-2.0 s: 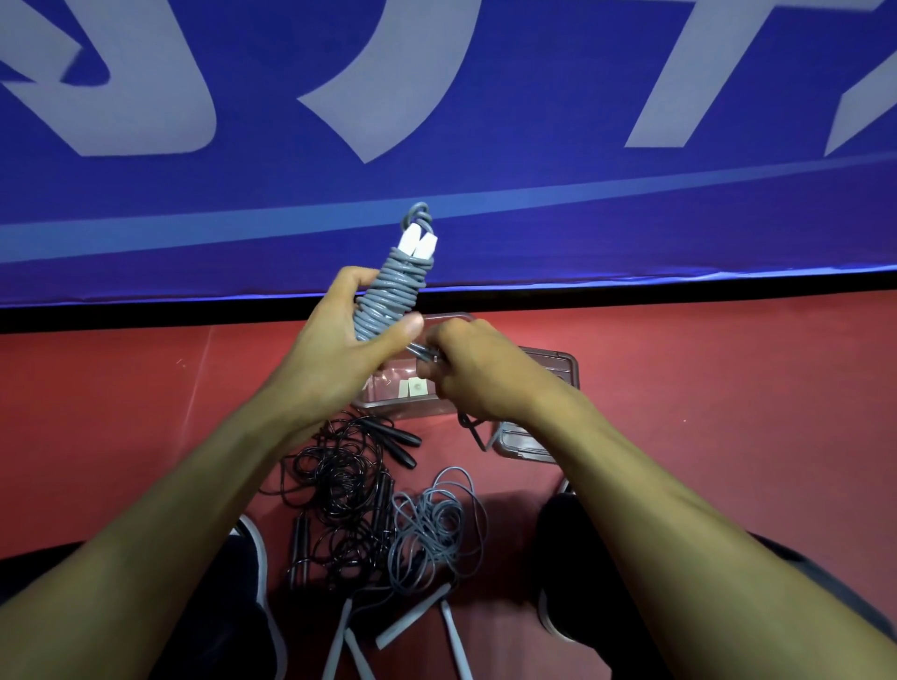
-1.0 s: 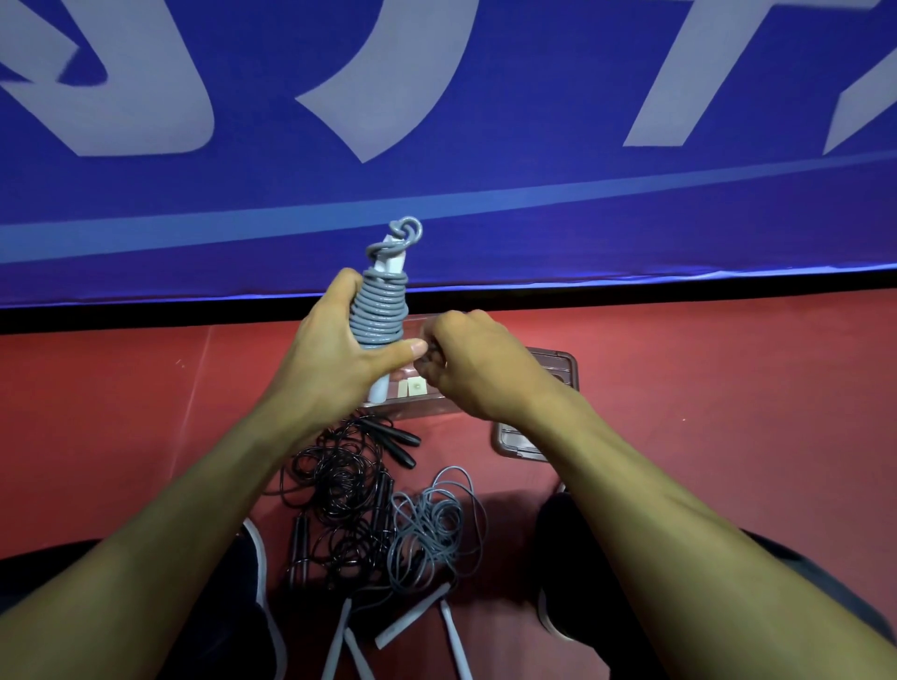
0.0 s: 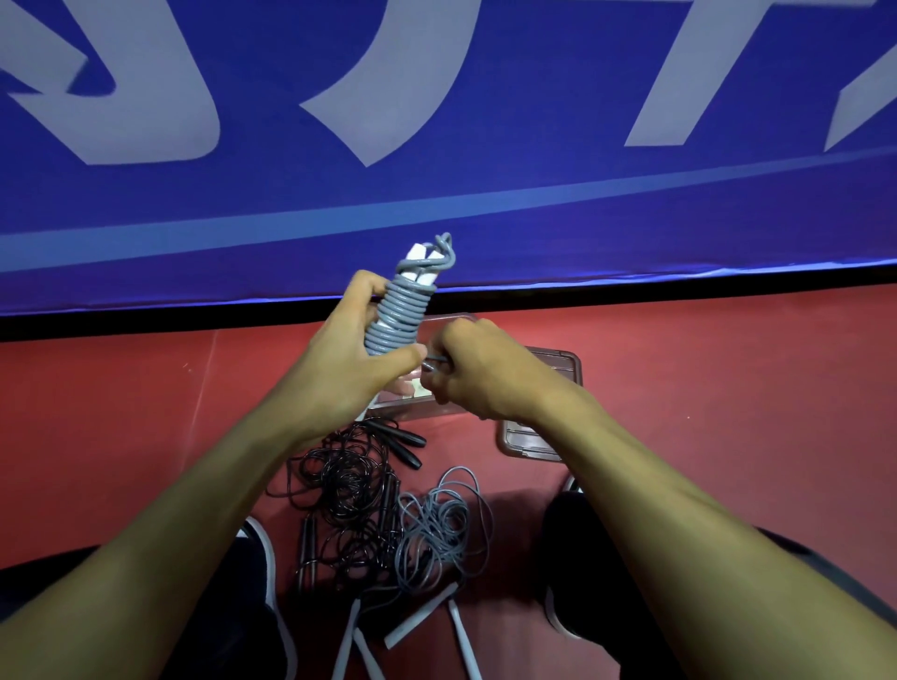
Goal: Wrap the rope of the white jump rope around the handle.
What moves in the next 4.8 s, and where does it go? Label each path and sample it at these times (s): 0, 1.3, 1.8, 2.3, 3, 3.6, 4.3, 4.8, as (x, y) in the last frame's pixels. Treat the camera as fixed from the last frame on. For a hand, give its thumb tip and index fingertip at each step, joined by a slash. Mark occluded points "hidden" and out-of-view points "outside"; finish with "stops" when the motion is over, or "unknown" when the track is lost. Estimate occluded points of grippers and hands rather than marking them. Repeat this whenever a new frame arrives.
white jump rope with gray cord: (398, 315) (408, 323) (383, 313) (432, 323) (421, 335) (389, 327) (387, 329) (359, 311)
left hand: (425, 349)/(407, 308) (439, 353)/(428, 317) (428, 337)/(404, 303) (449, 338)/(445, 321) (425, 351)/(435, 321) (436, 375)/(399, 319) (419, 349)/(394, 316) (397, 323)/(376, 295)
right hand: (428, 371)/(444, 381) (417, 370)/(443, 372) (445, 376)/(448, 380) (436, 393)/(461, 397) (430, 388)/(461, 393) (430, 365)/(417, 357) (437, 356)/(430, 353) (393, 349)/(400, 370)

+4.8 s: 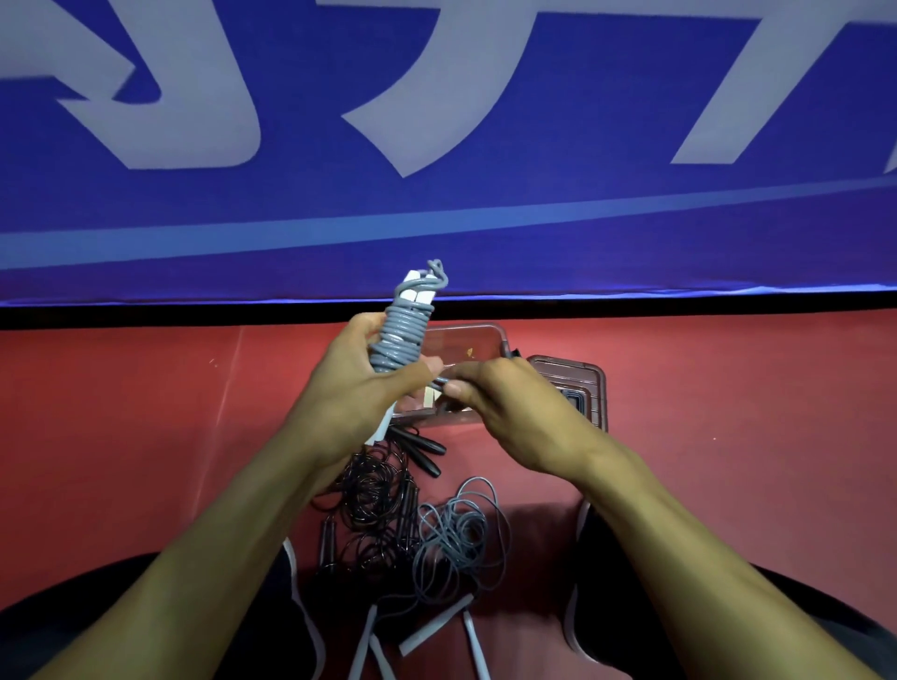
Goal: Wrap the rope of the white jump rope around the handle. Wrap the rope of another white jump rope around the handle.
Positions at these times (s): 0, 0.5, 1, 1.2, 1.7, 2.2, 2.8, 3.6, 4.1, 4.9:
white jump rope with gray cord: (401, 341) (392, 341) (395, 347) (395, 340) (385, 323) (388, 340) (418, 359) (424, 361) (485, 400) (535, 499)
left hand: (441, 358)/(418, 325) (440, 357)/(420, 335) (452, 352)/(427, 330) (421, 337)/(419, 327) (427, 326)/(407, 314) (448, 367)/(409, 325) (450, 371)/(439, 350) (446, 367)/(424, 339) (490, 408)/(489, 384) (521, 516)/(533, 499)
right hand: (434, 381)/(437, 398) (477, 331)/(452, 345) (504, 313)/(484, 349) (531, 299)/(499, 317) (466, 339)/(484, 374) (485, 323)/(506, 354) (476, 329)/(481, 366) (445, 366)/(437, 348) (479, 416)/(496, 395) (540, 505)/(547, 492)

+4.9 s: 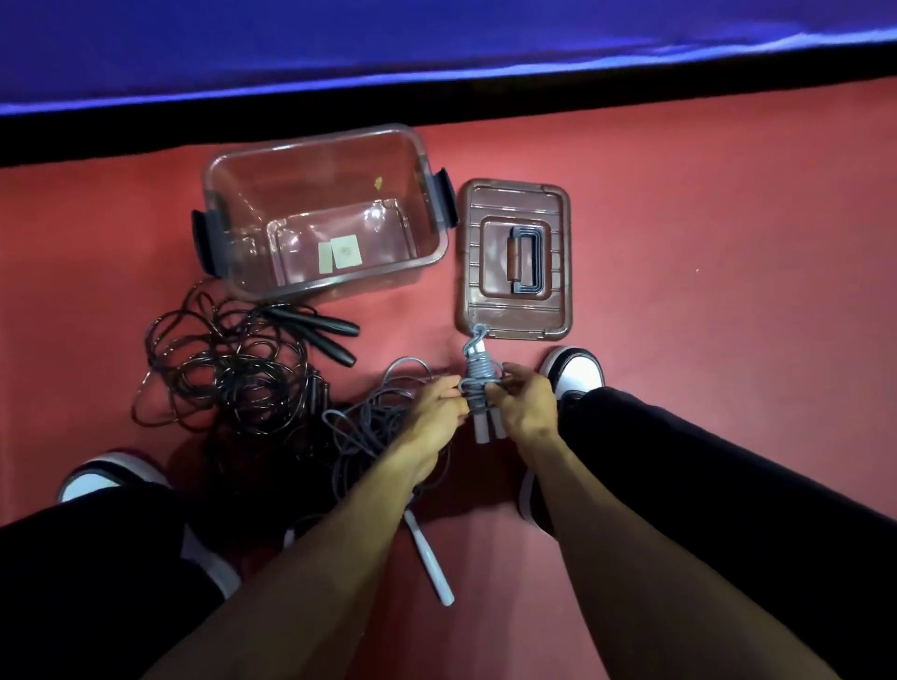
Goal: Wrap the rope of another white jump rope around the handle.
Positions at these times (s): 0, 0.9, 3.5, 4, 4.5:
white jump rope with gray cord: (388, 446) (403, 467) (278, 392) (239, 349) (210, 336)
left hand: (462, 411)/(476, 390) (416, 493)/(423, 499) (290, 401)/(312, 385) (220, 277)/(229, 268) (158, 293)/(131, 224)
right hand: (487, 390)/(496, 370) (443, 466)/(434, 467) unknown

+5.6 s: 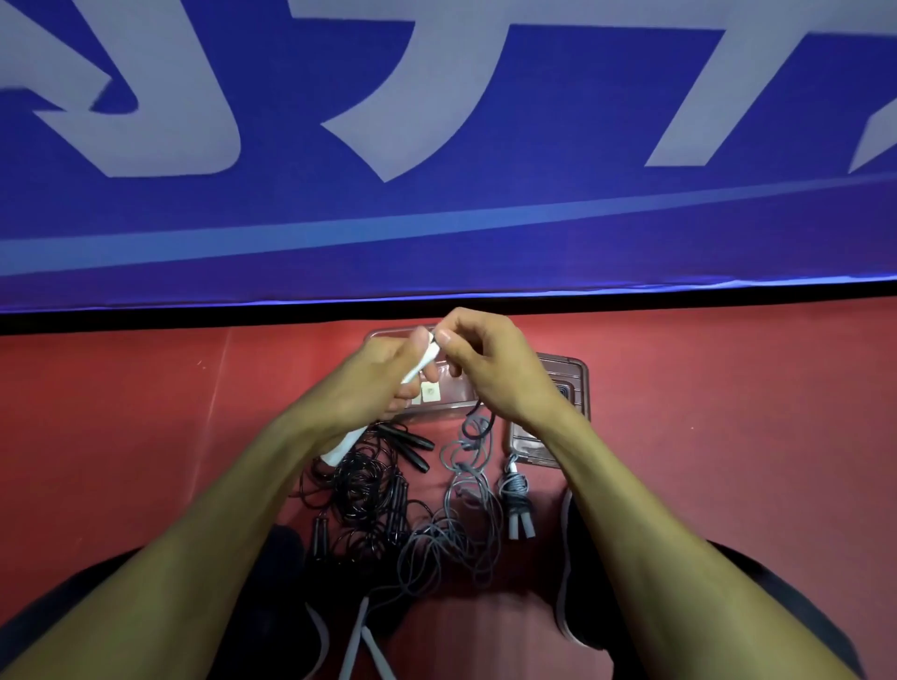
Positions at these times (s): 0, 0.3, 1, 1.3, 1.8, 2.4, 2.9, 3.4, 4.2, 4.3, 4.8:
white jump rope with gray cord: (408, 374) (407, 375) (441, 374) (426, 362) (417, 351) (406, 369) (431, 370) (415, 344) (443, 368) (433, 368) (418, 350)
left hand: (431, 329)/(437, 384) (441, 342)/(434, 362) (461, 350)/(439, 367) (459, 344)/(438, 373) (449, 345)/(431, 352) (426, 316)/(436, 362) (459, 369)/(425, 363) (443, 337)/(430, 351) (462, 345)/(447, 354) (459, 341)/(456, 353) (429, 352)/(435, 338)
right hand: (437, 332)/(436, 355) (453, 316)/(460, 342) (449, 313)/(463, 353) (436, 316)/(455, 358) (442, 315)/(447, 350) (460, 299)/(463, 340) (446, 309)/(448, 341) (453, 300)/(465, 333) (455, 296)/(463, 329) (453, 297)/(463, 335) (455, 306)/(458, 359)

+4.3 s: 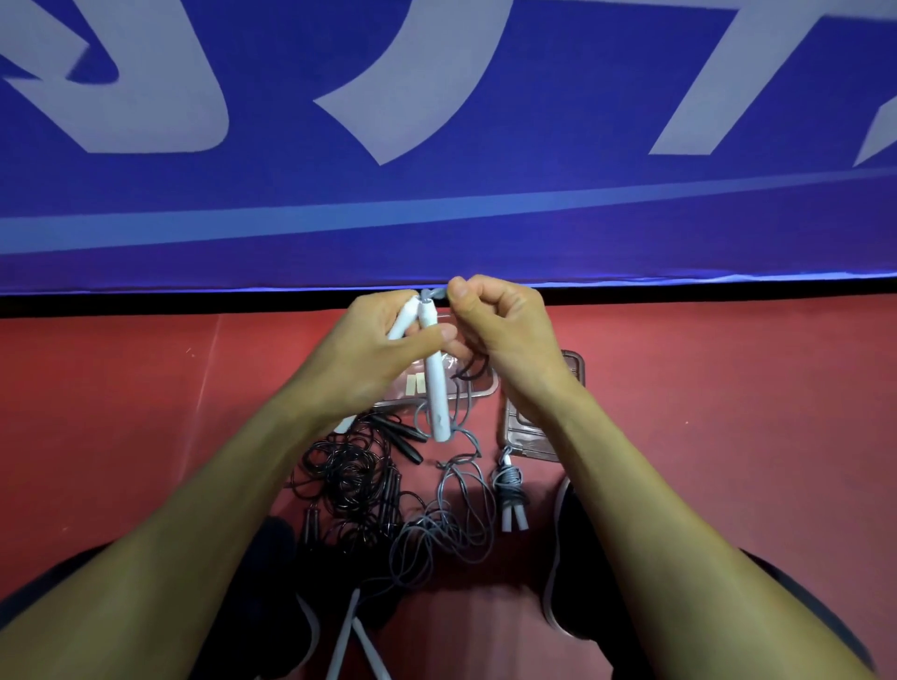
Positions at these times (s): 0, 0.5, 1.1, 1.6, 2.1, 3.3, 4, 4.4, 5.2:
white jump rope with gray cord: (428, 358) (413, 339) (417, 349) (409, 375) (426, 346) (427, 350) (424, 337) (411, 338) (424, 340)
left hand: (455, 329)/(452, 342) (424, 341)/(430, 326) (434, 350)/(429, 357) (439, 369)/(424, 367) (446, 349)/(425, 350) (454, 364)/(445, 336) (446, 315)/(452, 324) (444, 336)/(429, 329) (458, 339)/(435, 330)
right hand: (450, 283)/(460, 324) (451, 293)/(454, 348) (434, 301)/(454, 362) (438, 307)/(440, 359) (437, 301)/(469, 364) (430, 303)/(465, 366) (456, 277)/(471, 350) (441, 284)/(464, 361) (435, 290)/(465, 367)

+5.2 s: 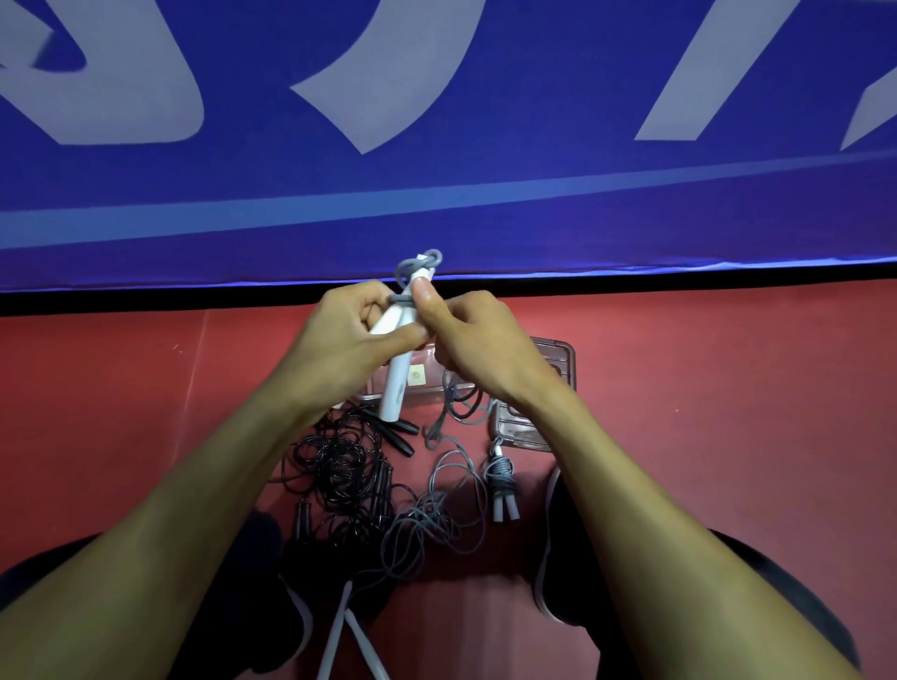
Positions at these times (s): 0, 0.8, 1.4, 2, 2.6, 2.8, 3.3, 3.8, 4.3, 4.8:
white jump rope with gray cord: (402, 329) (389, 323) (386, 330) (398, 324) (390, 327) (375, 320) (406, 327) (380, 322) (384, 311) (392, 327)
left hand: (436, 328)/(415, 320) (394, 290)/(424, 293) (423, 329)/(404, 308) (419, 307)/(442, 305) (430, 332)/(430, 280) (419, 327)/(398, 298) (421, 301)/(435, 312) (419, 319)/(384, 307) (391, 271)/(418, 295) (434, 336)/(401, 304)
right hand: (412, 279)/(445, 356) (437, 270)/(451, 346) (423, 279)/(436, 370) (430, 273)/(433, 366) (413, 286)/(434, 372) (416, 293)/(438, 379) (427, 279)/(453, 361) (426, 281)/(433, 374) (429, 278)/(445, 358) (420, 283)/(437, 373)

